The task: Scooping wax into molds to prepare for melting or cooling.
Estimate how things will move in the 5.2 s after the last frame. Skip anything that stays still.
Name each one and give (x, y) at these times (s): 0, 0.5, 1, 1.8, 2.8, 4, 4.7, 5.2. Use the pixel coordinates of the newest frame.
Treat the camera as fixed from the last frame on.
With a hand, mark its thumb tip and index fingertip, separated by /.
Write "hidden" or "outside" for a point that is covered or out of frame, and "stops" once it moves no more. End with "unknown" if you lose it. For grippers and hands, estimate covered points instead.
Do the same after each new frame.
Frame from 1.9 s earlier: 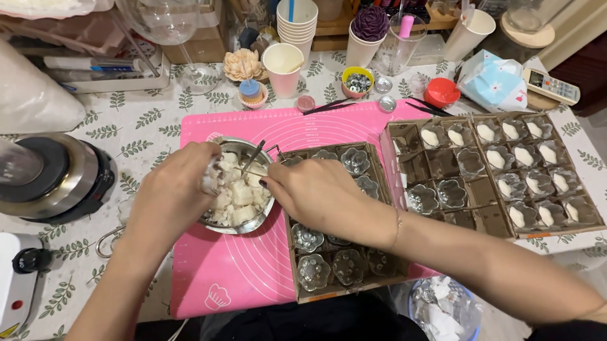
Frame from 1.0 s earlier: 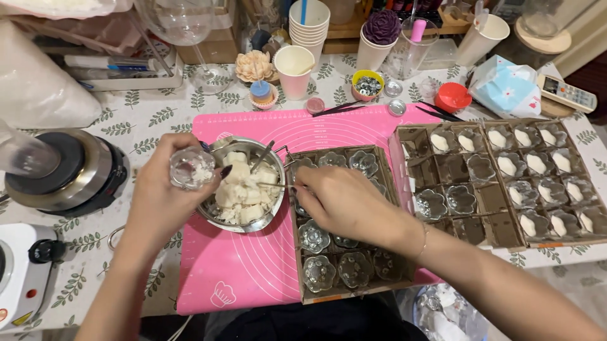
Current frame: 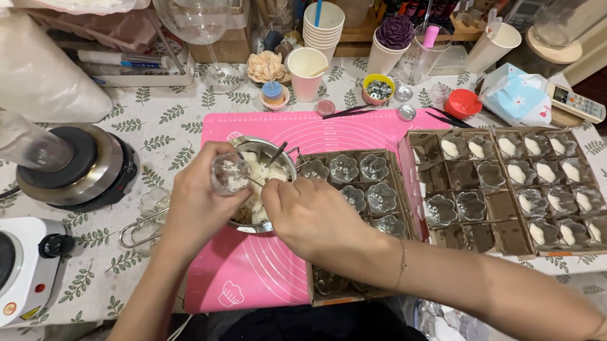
small flower-shaped glass cup: (230, 173) (227, 168) (240, 182) (243, 173) (193, 241) hidden (222, 260) (222, 260)
gold spoon with white handle: (256, 182) (262, 173) (267, 175) (272, 178) (288, 200) (212, 210) (214, 184) (218, 192)
silver metal spoon: (276, 155) (276, 155) (276, 155) (276, 155) (276, 155) (276, 155) (269, 174) (263, 189)
left hand: (251, 188)/(233, 155) (252, 180)/(230, 150) (228, 188)/(244, 157) (230, 181)/(248, 150) (220, 252)/(178, 227) (215, 216)/(225, 226) (214, 206)/(227, 206) (214, 212)/(228, 212)
right hand: (290, 213)/(282, 196) (298, 197)/(282, 167) (297, 200)/(298, 191) (295, 189)/(289, 186) (306, 222)/(301, 215) (279, 185)/(280, 178) (278, 184)/(269, 173) (288, 197)/(281, 184)

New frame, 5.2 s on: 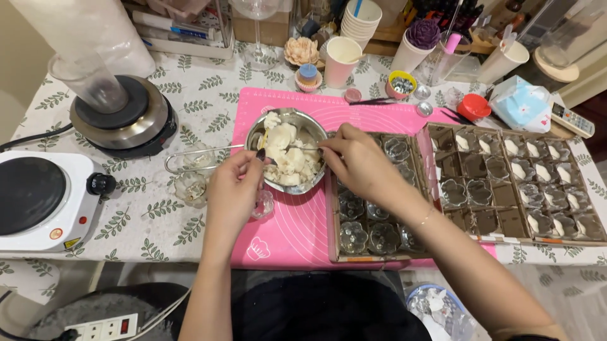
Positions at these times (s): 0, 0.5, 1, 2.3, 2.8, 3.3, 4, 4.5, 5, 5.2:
small flower-shaped glass cup: (262, 204) (262, 204) (262, 204) (262, 204) (262, 204) (262, 204) (262, 204) (246, 202) (270, 148) (275, 149)
gold spoon with white handle: (265, 144) (269, 153) (274, 167) (267, 160) (267, 164) (234, 147) (273, 155) (317, 171) (315, 160) (314, 167)
silver metal spoon: (303, 148) (321, 137) (296, 161) (321, 151) (314, 151) (329, 152) (326, 150) hidden hidden hidden
left hand: (260, 160)/(269, 164) (263, 164)/(269, 169) (265, 182)/(271, 194) (254, 183)/(252, 177) (252, 185)/(253, 178) (233, 176)/(243, 170) (245, 184)/(253, 153) (259, 216)/(236, 195) (283, 170)/(274, 126) (287, 168)/(274, 127)
right hand: (326, 156)/(321, 144) (354, 154)/(352, 146) (328, 187)/(326, 170) (351, 177)/(347, 164) (344, 175)/(339, 163) (347, 166)/(342, 148) (296, 190)/(285, 179) (336, 181)/(328, 172) (332, 172)/(323, 157) (331, 177)/(327, 165)

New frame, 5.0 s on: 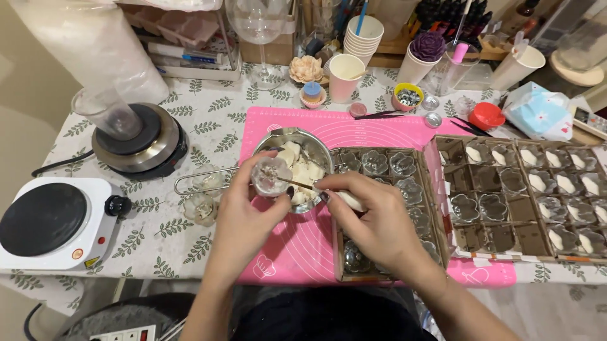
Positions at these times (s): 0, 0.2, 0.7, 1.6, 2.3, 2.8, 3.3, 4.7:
small flower-shaped glass cup: (271, 176) (276, 177) (283, 175) (282, 176) (274, 165) (277, 174) (279, 180) (289, 175)
gold spoon with white handle: (313, 189) (315, 193) (311, 189) (308, 183) (303, 177) (303, 180) (291, 175) (313, 180)
left hand: (285, 196)/(274, 154) (288, 195)/(274, 155) (296, 191)/(280, 153) (294, 194)/(291, 161) (287, 184)/(284, 151) (291, 195)/(292, 161) (291, 198)/(290, 170) (300, 195)/(300, 166)
right hand: (330, 200)/(321, 185) (332, 202)/(328, 190) (328, 197)/(325, 197) (326, 182)/(329, 183) (317, 197)/(326, 182) (326, 199)/(324, 178) (330, 198)/(321, 189) (334, 200)/(331, 187)

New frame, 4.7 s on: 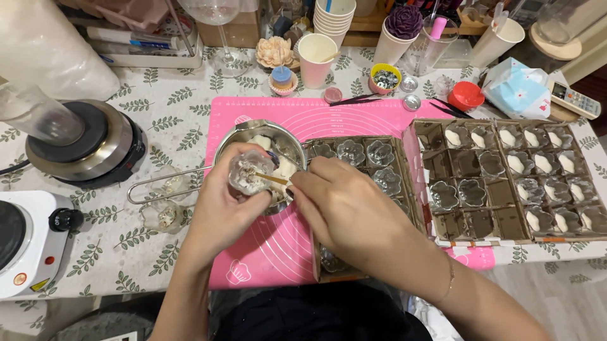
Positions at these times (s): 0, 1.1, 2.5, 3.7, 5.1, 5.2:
small flower-shaped glass cup: (251, 173) (246, 165) (254, 171) (252, 187) (250, 186) (242, 183)
gold spoon with white handle: (276, 179) (281, 168) (281, 174) (272, 183) (264, 182) (257, 182)
left hand: (266, 193)/(265, 160) (266, 180)/(254, 149) (270, 188)/(259, 155) (269, 205)/(271, 173) (267, 205)/(264, 176) (266, 203)/(253, 165)
right hand: (300, 199)/(296, 184) (303, 190)/(302, 174) (301, 184)/(298, 174) (297, 198)/(295, 183) (279, 182)/(264, 179) (276, 178)/(270, 176)

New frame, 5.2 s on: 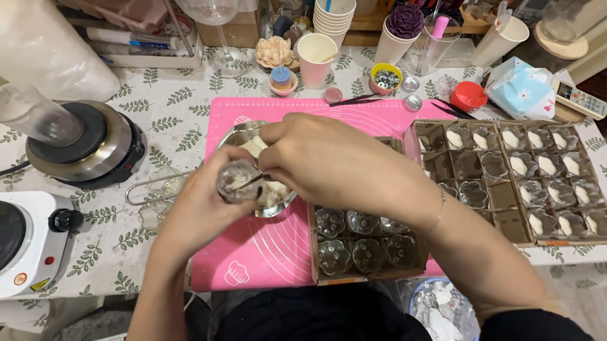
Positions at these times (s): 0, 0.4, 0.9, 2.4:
small flower-shaped glass cup: (239, 182) (237, 166) (240, 147) (231, 161)
gold spoon with white handle: (251, 181) (252, 169) (292, 168) (271, 180)
left hand: (263, 202)/(250, 164) (221, 173)/(226, 142) (217, 152)/(228, 127) (255, 166)/(225, 134)
right hand: (270, 177)/(265, 174) (275, 181)/(268, 171) (302, 172)/(296, 167) (289, 193)/(287, 187)

